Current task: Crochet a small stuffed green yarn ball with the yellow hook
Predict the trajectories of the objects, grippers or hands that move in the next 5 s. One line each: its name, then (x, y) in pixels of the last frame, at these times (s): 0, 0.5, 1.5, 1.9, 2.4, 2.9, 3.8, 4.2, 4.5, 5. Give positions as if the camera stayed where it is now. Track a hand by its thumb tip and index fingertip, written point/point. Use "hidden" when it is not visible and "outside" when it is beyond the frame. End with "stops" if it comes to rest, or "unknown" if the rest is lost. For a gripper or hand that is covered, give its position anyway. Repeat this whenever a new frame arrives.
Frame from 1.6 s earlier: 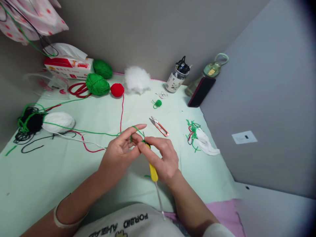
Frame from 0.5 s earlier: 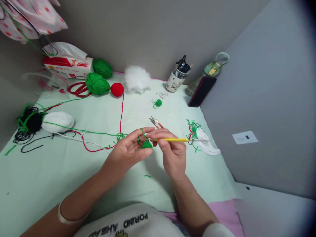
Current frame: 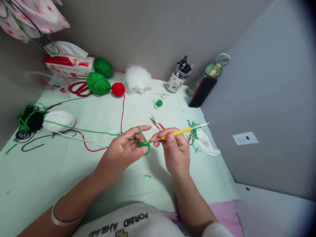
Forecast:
yellow crochet hook: (178, 133) (158, 172) (194, 139) (185, 138) (184, 140) (178, 137) (175, 157) (177, 141) (164, 165) (177, 139)
small green crochet piece: (145, 147) (144, 142) (135, 140) (142, 146) (142, 146) (147, 148) (148, 149) (148, 147) (147, 150) (152, 149)
left hand: (149, 146)/(150, 128) (148, 142)/(147, 125) (139, 136)/(148, 127) (144, 138)/(147, 137) (145, 139)/(147, 138) (148, 143)/(145, 118) (149, 141)/(150, 125) (150, 140)/(151, 125) (150, 141)/(149, 124) (151, 144)/(155, 130)
right hand: (168, 134)/(159, 137) (151, 150)/(142, 146) (179, 136)/(170, 135) (172, 137)/(164, 136) (169, 138)/(161, 137) (167, 136)/(159, 137) (157, 149)/(150, 143) (163, 137)/(156, 136) (152, 148)/(146, 143) (164, 136)/(156, 136)

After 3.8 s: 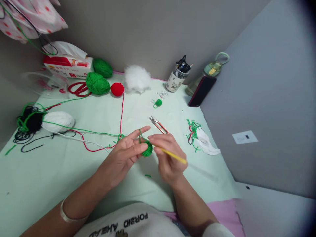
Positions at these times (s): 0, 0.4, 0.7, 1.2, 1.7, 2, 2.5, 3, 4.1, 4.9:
yellow crochet hook: (174, 156) (176, 140) (163, 165) (176, 138) (181, 135) (158, 174) (178, 140) (175, 158) (178, 135) (182, 141)
small green crochet piece: (147, 149) (147, 147) (146, 150) (151, 149) (146, 148) (147, 142) (147, 147) (145, 148) (143, 145) (140, 143)
left hand: (148, 141)/(149, 125) (149, 140)/(150, 125) (149, 141)/(148, 124) (150, 144)/(154, 129) (149, 144)/(150, 129) (149, 143)/(147, 124) (148, 142)/(151, 128) (147, 140)/(154, 131) (148, 145)/(149, 127) (142, 144)/(147, 126)
right hand: (156, 148)/(148, 143) (162, 137)/(155, 135) (151, 148)/(145, 142) (163, 136)/(155, 136) (169, 136)/(159, 138) (150, 153)/(141, 148) (163, 137)/(156, 136) (158, 146)/(152, 142) (167, 136)/(158, 138) (166, 140)/(156, 140)

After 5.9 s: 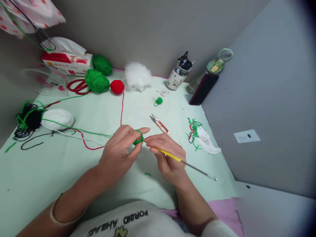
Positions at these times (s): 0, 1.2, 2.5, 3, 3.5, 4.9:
yellow crochet hook: (170, 155) (179, 139) (174, 131) (179, 140) (177, 152) (178, 140)
small green crochet piece: (139, 140) (136, 142) (146, 146) (140, 141) stops
left hand: (139, 141)/(150, 132) (140, 137)/(142, 123) (148, 143)/(149, 125) (145, 141)/(146, 126) (143, 141)/(143, 127) (142, 138)/(140, 126)
right hand: (151, 150)/(143, 147) (163, 137)/(157, 135) (164, 130)/(156, 133) (162, 139)/(153, 138) (156, 146)/(148, 144) (161, 138)/(152, 137)

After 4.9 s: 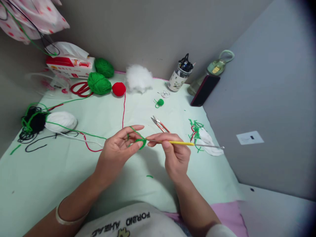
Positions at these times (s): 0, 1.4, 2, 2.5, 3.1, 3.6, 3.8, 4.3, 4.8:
yellow crochet hook: (180, 143) (175, 142) (177, 133) (175, 137) (176, 134) (174, 158) (167, 177) (166, 172) (165, 179)
small green crochet piece: (142, 143) (145, 147) (140, 151) (150, 150) (146, 150) (142, 145) (142, 143) (145, 149) (146, 144)
left hand: (145, 140)/(143, 128) (147, 141)/(148, 125) (146, 146)/(155, 130) (149, 147)/(151, 128) (150, 149)/(149, 126) (143, 146)/(147, 127) (145, 145)/(144, 124) (148, 142)/(148, 126) (149, 145)/(143, 123)
right hand: (163, 140)/(155, 140) (159, 140)/(152, 140) (171, 131)/(163, 137) (161, 138)/(156, 135) (167, 135)/(160, 139) (154, 151)/(146, 151) (151, 154)/(143, 154) (150, 151)/(142, 147) (151, 153)/(143, 150)

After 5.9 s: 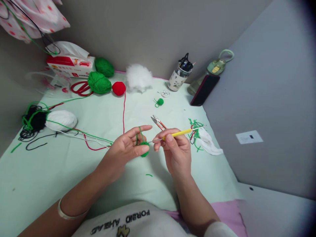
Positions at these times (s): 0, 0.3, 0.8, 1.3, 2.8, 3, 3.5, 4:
yellow crochet hook: (179, 134) (179, 135) (179, 135) (177, 132) (155, 169) (169, 170) (172, 155) (176, 133)
small green crochet piece: (145, 149) (147, 150) (147, 150) (144, 151) (147, 140) (147, 151) (148, 145) (147, 148)
left hand: (149, 144)/(151, 127) (150, 146)/(151, 125) (149, 147)/(151, 125) (150, 146)/(154, 128) (148, 140)/(147, 124) (150, 141)/(152, 126) (151, 141)/(150, 125) (148, 142)/(147, 138)
right hand: (166, 134)/(160, 137) (165, 136)/(158, 138) (166, 136)/(159, 138) (165, 135)/(160, 139) (150, 148)/(141, 145) (154, 149)/(146, 147) (154, 143)/(148, 139) (164, 133)/(157, 136)

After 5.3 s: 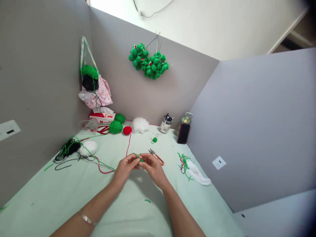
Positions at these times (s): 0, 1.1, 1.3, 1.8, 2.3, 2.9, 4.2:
small green crochet piece: (141, 160) (148, 155) (142, 160) (135, 154) (137, 161) (136, 160) (137, 167)
left hand: (142, 157)/(141, 159) (136, 154)/(136, 151) (144, 160)/(143, 157) (139, 157)/(136, 151) (142, 161)/(135, 163) (141, 160)/(138, 159) (138, 120)/(135, 118)
right hand: (139, 161)/(139, 157) (148, 157)/(145, 152) (143, 160)/(140, 156) (142, 158)/(139, 165) (149, 153)/(148, 155) (139, 162)/(139, 166) (144, 123)/(145, 121)

